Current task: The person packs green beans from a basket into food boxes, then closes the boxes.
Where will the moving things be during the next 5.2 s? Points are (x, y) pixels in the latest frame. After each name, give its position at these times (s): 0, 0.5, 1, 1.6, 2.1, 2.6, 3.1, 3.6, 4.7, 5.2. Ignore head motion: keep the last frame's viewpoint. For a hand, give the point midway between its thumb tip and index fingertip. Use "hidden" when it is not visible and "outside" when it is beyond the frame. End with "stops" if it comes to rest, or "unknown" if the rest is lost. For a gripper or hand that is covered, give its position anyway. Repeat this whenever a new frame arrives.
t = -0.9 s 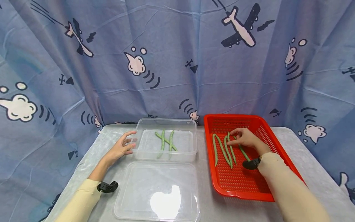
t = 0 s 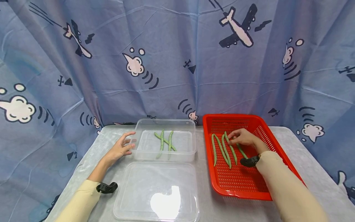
green bean: (232, 148) (230, 142) (229, 135) (227, 130) (220, 123) (203, 112) (186, 119) (171, 124) (156, 142) (156, 142)
right hand: (234, 141) (232, 136) (232, 128) (232, 122) (225, 115) (208, 105) (191, 110) (176, 115) (166, 125) (184, 113)

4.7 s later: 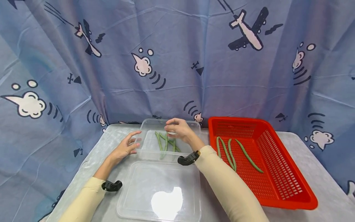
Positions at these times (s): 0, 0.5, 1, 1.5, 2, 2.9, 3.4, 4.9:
green bean: (231, 154) (231, 154) (231, 154) (231, 154) (231, 154) (231, 154) (236, 157) (240, 151)
right hand: (172, 126) (189, 114) (215, 111) (229, 118) (235, 134) (235, 142) (235, 144) (237, 133)

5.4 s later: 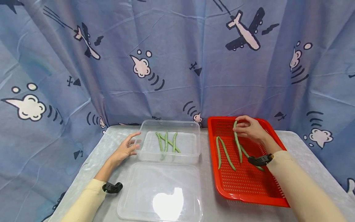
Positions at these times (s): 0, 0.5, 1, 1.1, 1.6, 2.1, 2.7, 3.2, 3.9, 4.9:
green bean: (237, 142) (235, 138) (221, 129) (217, 128) (198, 126) (186, 128) (176, 134) (172, 140) (171, 144) (171, 144)
right hand: (241, 125) (240, 120) (226, 109) (222, 108) (203, 107) (191, 109) (181, 118) (180, 123) (206, 115) (229, 122)

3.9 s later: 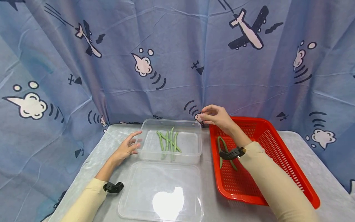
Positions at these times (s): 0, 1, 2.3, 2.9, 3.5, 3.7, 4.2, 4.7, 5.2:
green bean: (226, 149) (226, 149) (226, 149) (226, 149) (226, 149) (226, 149) (226, 149) (234, 156) (234, 153)
right hand: (208, 114) (230, 122) (231, 140) stops

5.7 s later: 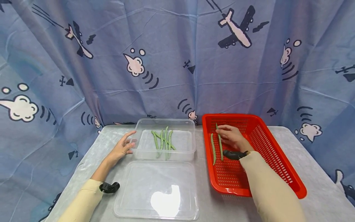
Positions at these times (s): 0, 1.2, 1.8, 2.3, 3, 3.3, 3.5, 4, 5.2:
green bean: (220, 142) (225, 133) (214, 123) (198, 118) (179, 122) (172, 126) (168, 128) (162, 138) (163, 142)
right hand: (222, 129) (229, 120) (219, 110) (203, 105) (184, 109) (177, 112) (173, 115) (167, 125) (181, 118)

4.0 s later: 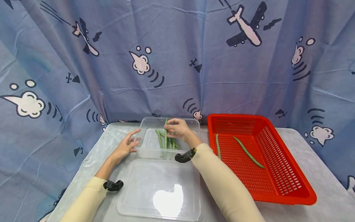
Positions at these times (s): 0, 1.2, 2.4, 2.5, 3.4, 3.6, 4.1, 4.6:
right hand: (171, 124) (186, 117) (224, 126) (225, 130) (222, 138) stops

